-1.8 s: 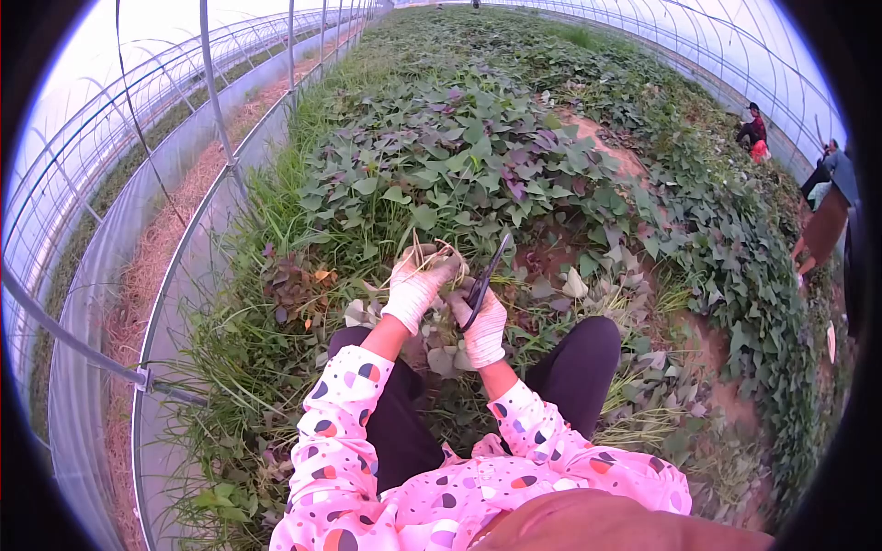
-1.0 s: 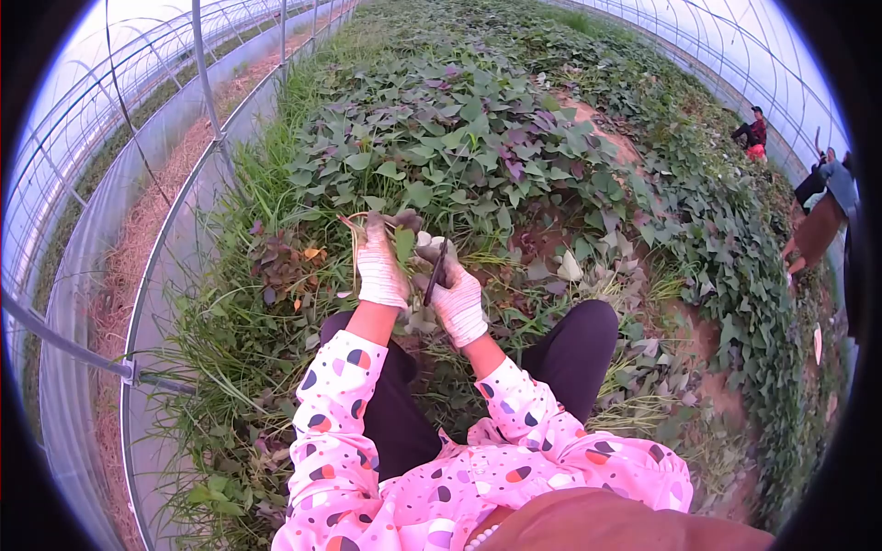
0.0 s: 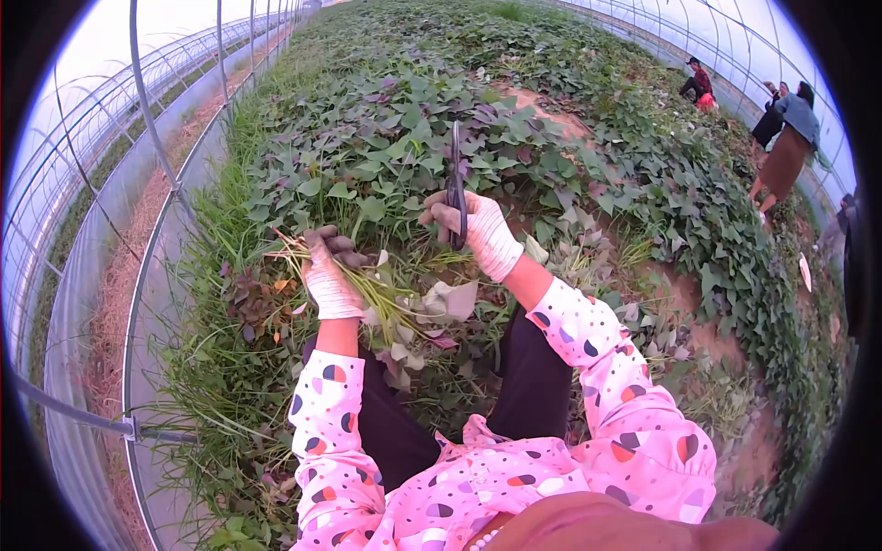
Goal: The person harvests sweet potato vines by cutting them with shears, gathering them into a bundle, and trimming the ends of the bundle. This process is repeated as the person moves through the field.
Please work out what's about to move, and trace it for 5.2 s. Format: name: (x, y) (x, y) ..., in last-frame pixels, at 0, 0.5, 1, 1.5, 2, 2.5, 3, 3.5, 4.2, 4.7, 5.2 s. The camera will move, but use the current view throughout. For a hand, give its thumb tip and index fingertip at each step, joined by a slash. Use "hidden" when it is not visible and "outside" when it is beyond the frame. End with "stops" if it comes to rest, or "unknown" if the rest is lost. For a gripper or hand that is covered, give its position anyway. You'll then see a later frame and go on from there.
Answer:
black metal shears: (456, 186) (394, 257) (405, 242) (448, 200) (459, 216) (458, 228) (464, 213) (472, 215) (481, 199) (496, 204) (503, 195)
bundle of sweet potato vines: (375, 289) (399, 288) (378, 280) (190, 326) (218, 301) (314, 366) (291, 322) (266, 345) (261, 317) (282, 300) (367, 314)
left hand: (310, 230)/(334, 231) (325, 209)/(344, 208) (316, 218)/(338, 220) (177, 267)/(176, 261) (225, 316)/(225, 317) (339, 357)/(339, 350) (312, 306)/(313, 304) (285, 332)/(285, 327) (276, 298)/(272, 293) (294, 251)/(286, 253) (387, 330)/(384, 325)
right hand: (439, 207)/(431, 205) (401, 289)/(401, 276) (399, 249)/(398, 248) (433, 204)/(422, 208) (451, 211)/(434, 217) (460, 221)/(448, 227) (463, 210)/(457, 213) (468, 213)/(467, 214) (486, 189)/(469, 195) (498, 187)/(475, 193) (492, 183)/(479, 189)

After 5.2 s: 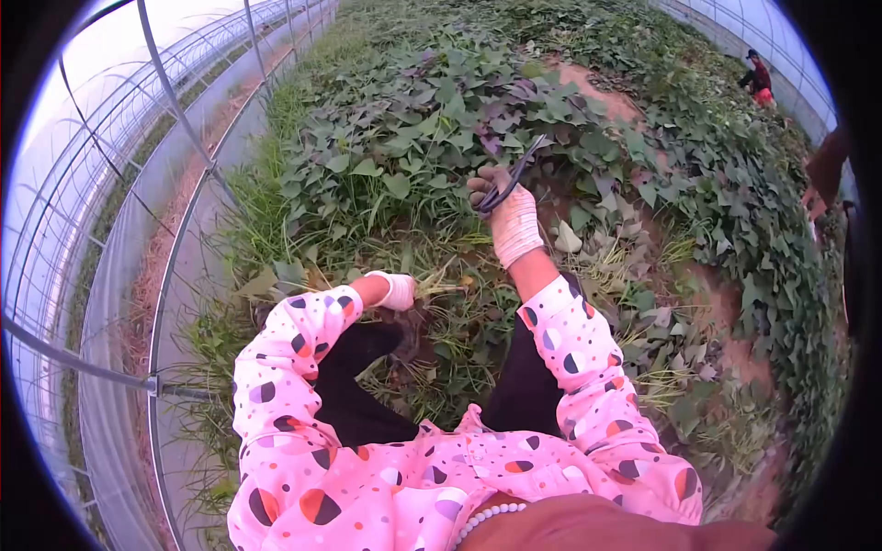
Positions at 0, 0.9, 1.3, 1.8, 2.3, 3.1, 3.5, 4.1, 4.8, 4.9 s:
black metal shears: (510, 179) (536, 153) (534, 132) (556, 124) (577, 146) (463, 168) (411, 207) (430, 243) (412, 241) (409, 241)
bundle of sweet potato vines: (379, 291) hidden hidden hidden (448, 231) (278, 134) (295, 164) (303, 181) stops
left hand: (397, 308)/(396, 303) (409, 336)/(406, 337) (415, 335)/(411, 337) (448, 299)/(445, 302) (450, 224)/(450, 231) (314, 103)/(310, 104) (319, 118)/(318, 119) (332, 128)/(335, 130) (335, 135)/(334, 138) (338, 133)/(336, 136)
right hand: (496, 167)/(485, 172) (539, 148)/(528, 155) (536, 126)/(527, 133) (555, 116)/(544, 119) (574, 139)/(564, 140) (458, 168)/(462, 167) (410, 208)/(416, 206) (423, 231)/(430, 230) (412, 246)/(420, 248) (403, 230)/(409, 231)

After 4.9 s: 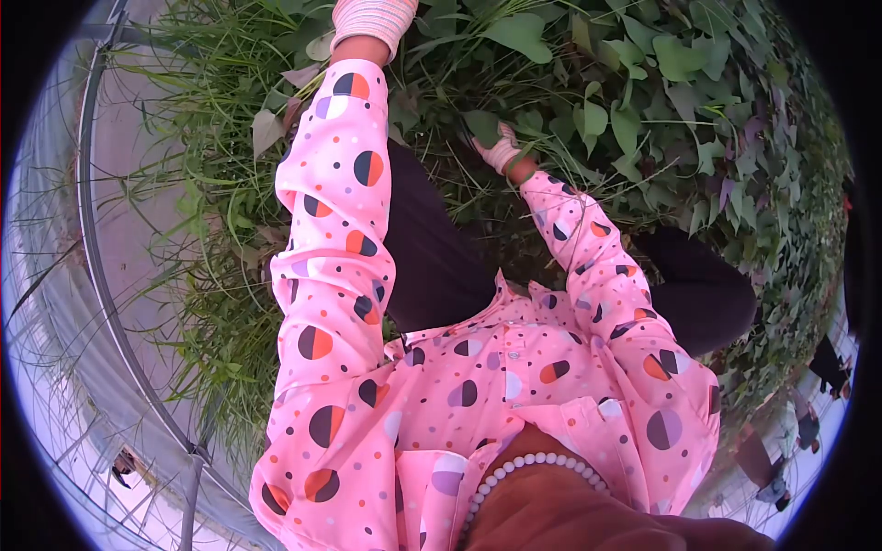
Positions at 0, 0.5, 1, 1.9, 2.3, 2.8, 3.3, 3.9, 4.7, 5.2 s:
black metal shears: (471, 141) (498, 100) (582, 45) (488, 173) (474, 139) (462, 135) (471, 151) (488, 94) (465, 137) (462, 138)
bundle of sweet potato vines: (311, 69) (311, 70) (489, 73) (349, 45) (351, 74) stops
left hand: outside outside (567, 11)/outside outside outside outside outside outside outside outside
right hand: (468, 122)/(475, 121) (502, 96)/(505, 84) (561, 28)/(549, 29) (480, 177)/(490, 168) (472, 116)/(456, 127) (463, 115)/(454, 127) (472, 140)/(469, 142) (478, 96)/(485, 98) (464, 119)/(451, 131) (457, 126)/(451, 137)

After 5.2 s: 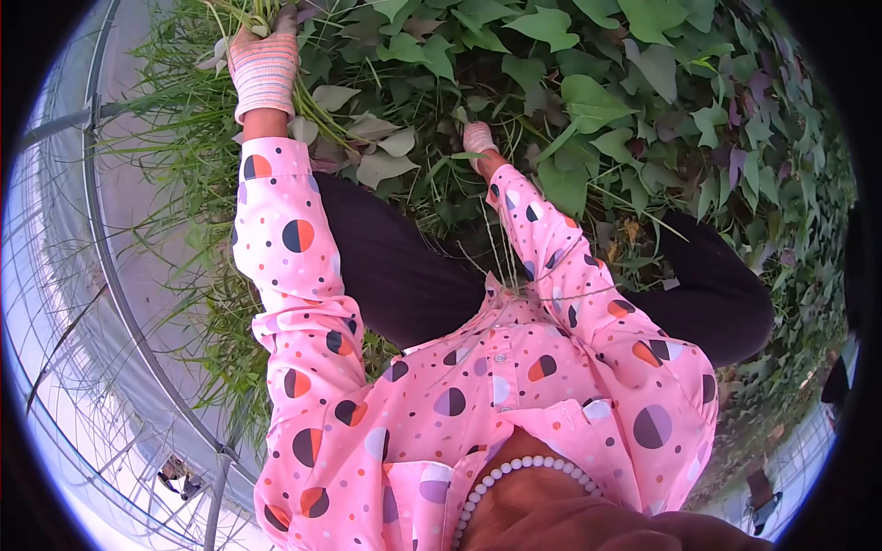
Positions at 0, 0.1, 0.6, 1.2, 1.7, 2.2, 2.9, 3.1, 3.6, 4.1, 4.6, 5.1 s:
black metal shears: (459, 131) (463, 129) (490, 105) (534, 115) (459, 85) (527, 151) (554, 136) (556, 132) (534, 125) (475, 110) (446, 88) (574, 69)
bundle of sweet potato vines: (314, 102) (312, 101) (320, 106) (343, 99) (415, 82) (288, 83) (362, 85) (363, 85) (365, 81) (378, 78) (413, 70) (331, 55)
left hand: (287, 14)/(262, 25) (285, 12)/(262, 22) (296, 14)/(278, 16) (388, 47)/(368, 39) (462, 41)/(454, 23) (234, 25)/(211, 44) (356, 9)/outside (364, 8)/outside (357, 4)/(353, 3) (402, 34)/(395, 22) (443, 32)/(450, 18) outside
right hand: (452, 120)/(448, 132) (450, 122)/(453, 129) (503, 118)/(505, 108) (515, 117)/(520, 125) (430, 76)/(430, 81) (527, 154)/(532, 146) (548, 108)/(540, 131) (545, 106)/(541, 131) (527, 128)/(534, 128) (450, 126)/(460, 110) (447, 111)/(454, 89) (565, 77)/(568, 67)

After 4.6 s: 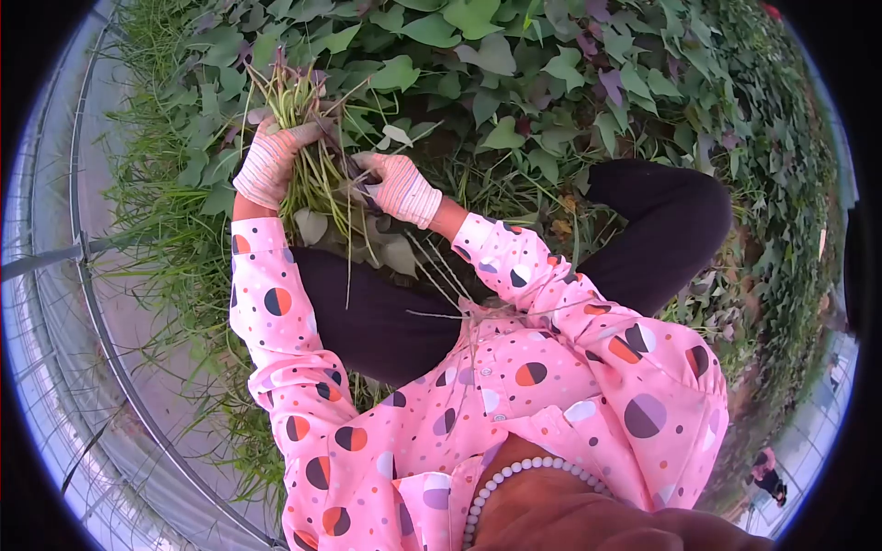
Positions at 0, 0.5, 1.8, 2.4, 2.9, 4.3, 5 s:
black metal shears: (347, 163) (459, 100) (622, 70) outside (455, 63) (518, 97) (412, 37)
bundle of sweet potato vines: (314, 158) (255, 168) (273, 155) (266, 159) (231, 142) (240, 192) (276, 137)
left hand: (319, 121)/(322, 108) (213, 130)/(208, 135) (244, 103)/(240, 102) (213, 112)/(208, 116) (203, 79)/(185, 78) (269, 192)/(270, 178) (322, 122)/(326, 110)
right hand: (354, 180)/(355, 161) (454, 111)/(455, 101) (620, 71)/(629, 78) (580, 13)/(580, 6) (496, 70)/(491, 64) (525, 101)/(514, 91) (410, 39)/(427, 37)

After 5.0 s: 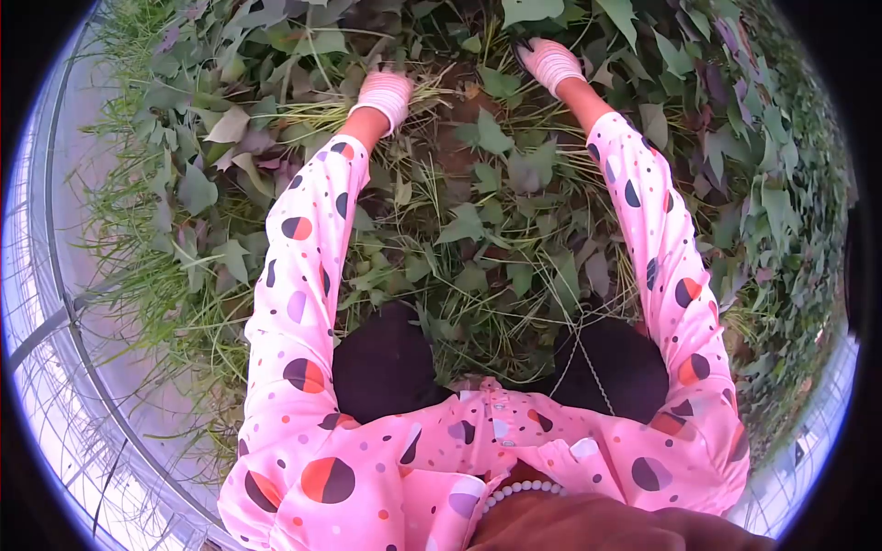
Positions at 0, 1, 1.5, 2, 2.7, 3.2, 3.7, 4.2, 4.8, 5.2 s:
black metal shears: (521, 50) (491, 69) (488, 72) (488, 99) (370, 161) (604, 156) (619, 191) (517, 231) (486, 225) (534, 202)
bundle of sweet potato vines: (338, 113) (312, 169) (311, 165) (316, 145) (329, 166) (140, 259) (271, 187) (342, 174) (348, 168) (271, 142)
left hand: (396, 112)/(403, 98) (364, 158)/(368, 151) (363, 160)/(368, 151) (356, 129)/(360, 114) (350, 149)/(345, 133) (114, 263)/(101, 268) (316, 198)/(322, 176) (404, 174)/(409, 161) (415, 188)/(413, 166) (283, 115)/(292, 105)
right hand: (521, 52)/(535, 55) (483, 70)/(508, 61) (484, 68)/(502, 63) (501, 114)/(506, 111) (382, 181)/(384, 172) (585, 168)/(581, 166) (586, 200)/(569, 183) (504, 230)/(508, 239) (472, 203)/(466, 229) (525, 192)/(517, 212)

